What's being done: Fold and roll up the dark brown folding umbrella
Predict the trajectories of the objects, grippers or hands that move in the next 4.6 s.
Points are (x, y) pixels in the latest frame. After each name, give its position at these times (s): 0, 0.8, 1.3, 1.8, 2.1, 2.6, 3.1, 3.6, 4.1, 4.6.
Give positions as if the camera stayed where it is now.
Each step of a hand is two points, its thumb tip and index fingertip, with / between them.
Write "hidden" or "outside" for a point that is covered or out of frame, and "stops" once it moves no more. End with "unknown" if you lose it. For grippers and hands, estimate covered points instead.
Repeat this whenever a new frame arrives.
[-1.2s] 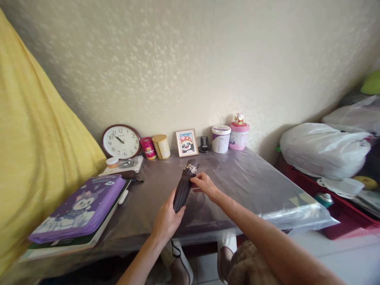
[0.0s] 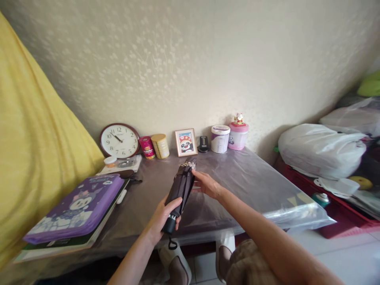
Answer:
dark brown folding umbrella: (180, 192) (189, 190) (187, 188) (189, 192) (190, 192) (189, 193) (188, 190) (189, 192) (191, 192) (192, 186)
left hand: (181, 199)/(181, 200) (185, 211)/(185, 189) (179, 212)/(183, 188) (184, 204)/(182, 188) (184, 203)/(181, 190) (180, 201)/(178, 189) (171, 192)/(175, 198) (180, 203)/(176, 203) (181, 210)/(180, 202) (174, 212)/(171, 217)
right hand: (194, 171)/(190, 175) (197, 173)/(198, 177) (195, 171)/(195, 176) (202, 165)/(198, 172) (200, 166)/(197, 170) (200, 167)/(197, 170) (198, 175)/(198, 169) (201, 170)/(199, 164) (204, 167)/(201, 158) (222, 160)/(220, 160)

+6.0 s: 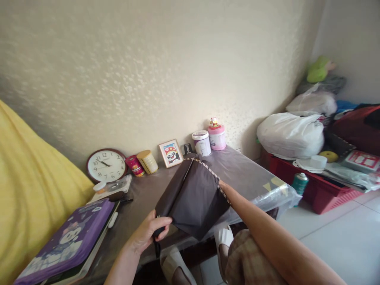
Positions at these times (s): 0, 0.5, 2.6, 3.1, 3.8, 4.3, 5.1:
dark brown folding umbrella: (191, 196) (182, 184) (182, 199) (183, 201) (180, 200) (180, 200) (178, 198)
left hand: (172, 217)/(165, 229) (165, 205)/(162, 215) (163, 218)/(166, 210) (163, 216)/(163, 218) (164, 215)/(162, 218) (162, 219)/(160, 221) (167, 205)/(166, 202)

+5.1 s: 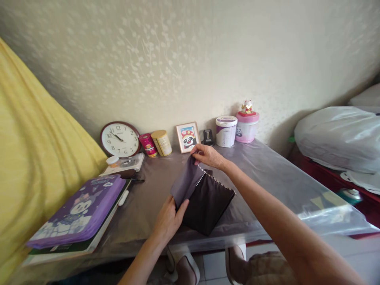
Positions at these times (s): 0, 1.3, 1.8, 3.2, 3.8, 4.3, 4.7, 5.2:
dark brown folding umbrella: (198, 195) (191, 195) (187, 195) stops
left hand: (186, 200)/(182, 195) (172, 197)/(167, 211) (170, 197)/(164, 211) (167, 198)/(169, 198) (176, 208)/(175, 197) (169, 198)/(166, 207) (167, 198)/(162, 208) (166, 200)/(160, 199)
right hand: (195, 157)/(192, 155) (189, 181)/(185, 179) (210, 226)/(189, 209) (201, 178)/(198, 179) (180, 173)/(177, 173) (175, 186)/(171, 185) (183, 186)/(182, 183) (193, 193)/(190, 193)

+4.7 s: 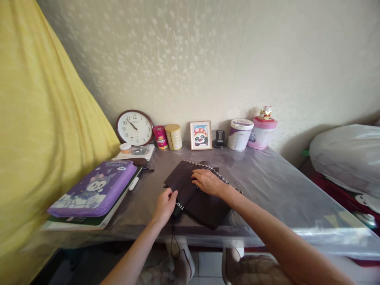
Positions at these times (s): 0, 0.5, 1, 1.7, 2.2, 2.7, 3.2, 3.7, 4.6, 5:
left hand: (177, 191)/(173, 199) (176, 193)/(171, 191) (184, 195)/(183, 184) (184, 197)/(185, 188) (184, 197)/(185, 189) (182, 198)/(185, 188) (184, 207)/(185, 188) (182, 192)/(181, 203) (177, 191)/(172, 190) (181, 194)/(184, 189)
right hand: (194, 182)/(193, 179) (204, 190)/(200, 190) (221, 230)/(203, 204) (217, 214)/(204, 209) (226, 202)/(217, 204) (215, 178)/(211, 179) (196, 169)/(192, 169) (189, 171)/(184, 167) (192, 189)/(189, 189) (200, 187)/(196, 187)

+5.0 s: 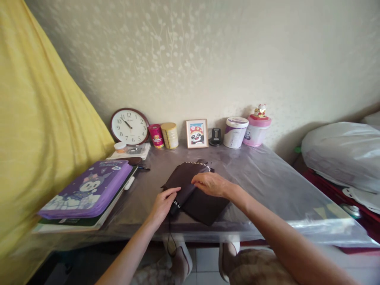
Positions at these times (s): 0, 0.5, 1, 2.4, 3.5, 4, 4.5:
left hand: (177, 192)/(181, 187) (175, 192)/(179, 188) (175, 192)/(178, 188) (175, 191)/(178, 188) (185, 195)/(183, 185) (179, 188)/(176, 200) (178, 188)/(172, 198)
right hand: (196, 184)/(192, 184) (216, 230)/(195, 210) (210, 212)/(199, 208) (218, 190)/(214, 193) (187, 169)/(183, 170) (186, 171)/(182, 165) (186, 185)/(184, 184)

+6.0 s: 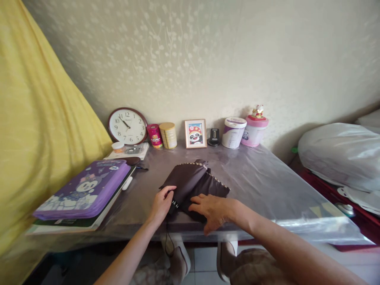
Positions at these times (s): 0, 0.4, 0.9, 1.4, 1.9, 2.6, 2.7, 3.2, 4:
left hand: (173, 191)/(177, 187) (173, 191)/(177, 188) (173, 191)/(177, 188) (174, 191)/(177, 188) (174, 191)/(177, 188) (174, 190)/(177, 188) (174, 191)/(177, 188) (174, 193)/(179, 188) (178, 189)/(177, 199)
right hand: (204, 232)/(190, 214) (203, 226)/(189, 211) (205, 229)/(190, 213) (208, 208)/(193, 210) (200, 199)/(198, 202) (208, 193)/(207, 195) (207, 187)/(205, 189) (193, 175)/(194, 177) (180, 173)/(176, 170)

